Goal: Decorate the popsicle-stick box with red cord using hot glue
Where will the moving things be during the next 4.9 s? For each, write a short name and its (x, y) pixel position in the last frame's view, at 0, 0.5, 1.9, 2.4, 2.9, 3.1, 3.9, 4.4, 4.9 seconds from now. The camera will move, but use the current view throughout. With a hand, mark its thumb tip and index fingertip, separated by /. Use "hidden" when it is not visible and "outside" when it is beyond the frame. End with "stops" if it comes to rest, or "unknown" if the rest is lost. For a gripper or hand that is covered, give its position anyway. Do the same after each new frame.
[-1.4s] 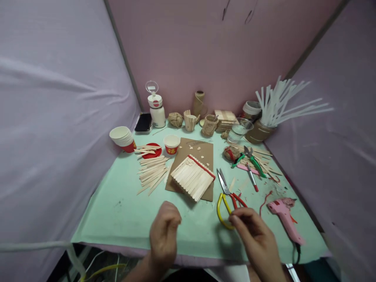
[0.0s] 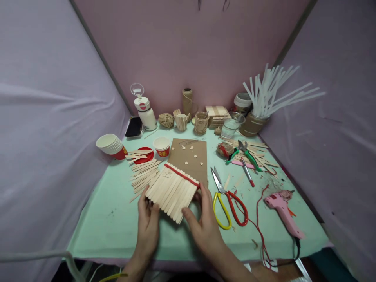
popsicle-stick box with red trim: (173, 192) (182, 180) stops
small wooden stick piece: hidden hidden hidden hidden (206, 229) (203, 227) (202, 216) stops
left hand: (156, 200)/(147, 186) (167, 185)/(160, 173) (155, 195)/(158, 193) (200, 230)/(201, 215) (205, 231)/(210, 227) (202, 229)/(207, 227) (200, 222)/(200, 214) (202, 221)/(205, 217) (202, 219)/(205, 218)

